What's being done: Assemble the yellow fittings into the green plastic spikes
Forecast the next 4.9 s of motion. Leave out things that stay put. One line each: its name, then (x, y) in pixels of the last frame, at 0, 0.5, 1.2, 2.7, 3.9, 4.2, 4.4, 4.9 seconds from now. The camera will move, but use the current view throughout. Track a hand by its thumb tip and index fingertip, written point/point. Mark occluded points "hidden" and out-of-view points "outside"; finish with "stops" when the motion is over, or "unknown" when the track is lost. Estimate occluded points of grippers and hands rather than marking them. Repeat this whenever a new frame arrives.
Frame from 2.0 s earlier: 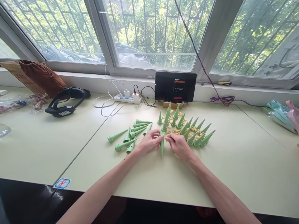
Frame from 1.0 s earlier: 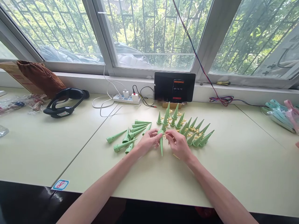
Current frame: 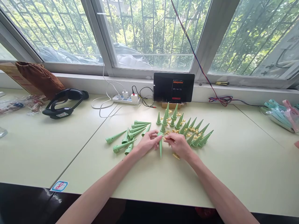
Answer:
left hand: (164, 136)/(160, 138) (166, 137)/(162, 138) (167, 139)/(164, 139) (165, 136)/(162, 138) (167, 140)/(164, 140) (168, 140)/(165, 141) (166, 138)/(164, 138) (166, 139)/(163, 138)

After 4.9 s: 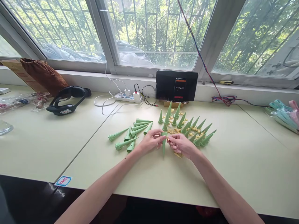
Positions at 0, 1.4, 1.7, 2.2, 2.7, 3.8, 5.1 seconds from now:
left hand: (168, 137)/(165, 137) (169, 139)/(166, 139) (168, 138)/(165, 138) (166, 135)/(164, 136) (165, 133)/(165, 132) (166, 132)/(165, 131) (163, 133)/(164, 134)
right hand: (166, 137)/(170, 143) (166, 139)/(171, 145) (165, 137)/(170, 145) (166, 136)/(168, 144) (166, 134)/(167, 143) (170, 130)/(172, 140) (174, 134)/(171, 128)

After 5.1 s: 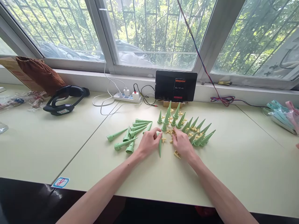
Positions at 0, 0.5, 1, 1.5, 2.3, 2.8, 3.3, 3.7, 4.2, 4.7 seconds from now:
right hand: (173, 134)/(170, 128) (172, 134)/(168, 131) (168, 135)/(168, 130) (167, 137)/(164, 135) (168, 133)/(168, 130) (166, 136)/(163, 135) (166, 137)/(165, 133) (170, 135)/(166, 129) (170, 135)/(166, 138) (168, 137)/(165, 139)

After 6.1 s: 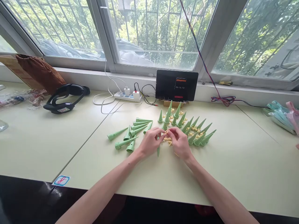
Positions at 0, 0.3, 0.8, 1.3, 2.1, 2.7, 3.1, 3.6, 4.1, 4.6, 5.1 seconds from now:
green plastic spike: (158, 145) (159, 145) (158, 145) (159, 143) (156, 133) (156, 133) (157, 138) stops
left hand: (165, 135)/(167, 135) (165, 135)/(168, 136) (164, 134)/(168, 135) (161, 131)/(161, 133) (160, 130)/(159, 133) (160, 129)/(159, 130) (161, 129)/(160, 131) (162, 129)/(161, 131) stops
right hand: (169, 131)/(167, 132) (170, 130)/(168, 132) (168, 131)/(167, 133) (172, 129)/(171, 129) (171, 130)/(169, 131) (166, 133)/(166, 135) (165, 134)/(165, 134) (165, 135)/(164, 134) (164, 135)/(164, 135) (164, 134)/(164, 136) (165, 133)/(166, 141)

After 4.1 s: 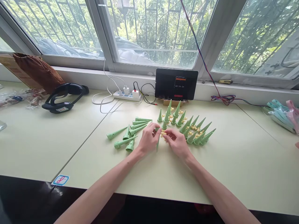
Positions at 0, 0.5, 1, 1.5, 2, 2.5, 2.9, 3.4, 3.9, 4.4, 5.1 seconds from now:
left hand: (161, 129)/(161, 131) (162, 129)/(161, 131) (163, 130)/(161, 132) (162, 129)/(162, 131) (163, 130)/(162, 132) (162, 130)/(162, 132) (162, 130)/(162, 132) (163, 130)/(162, 132) (162, 130)/(162, 132) (166, 136)/(165, 131) (165, 136)/(166, 130)
right hand: (163, 134)/(163, 134) (164, 134)/(164, 135) (164, 132)/(165, 141) (163, 135)/(162, 134) (165, 133)/(165, 140) (164, 133)/(163, 134) (164, 134)/(164, 133) (163, 134)/(163, 134) (163, 134)/(163, 134) (167, 131)/(164, 134) (166, 133)/(166, 132)

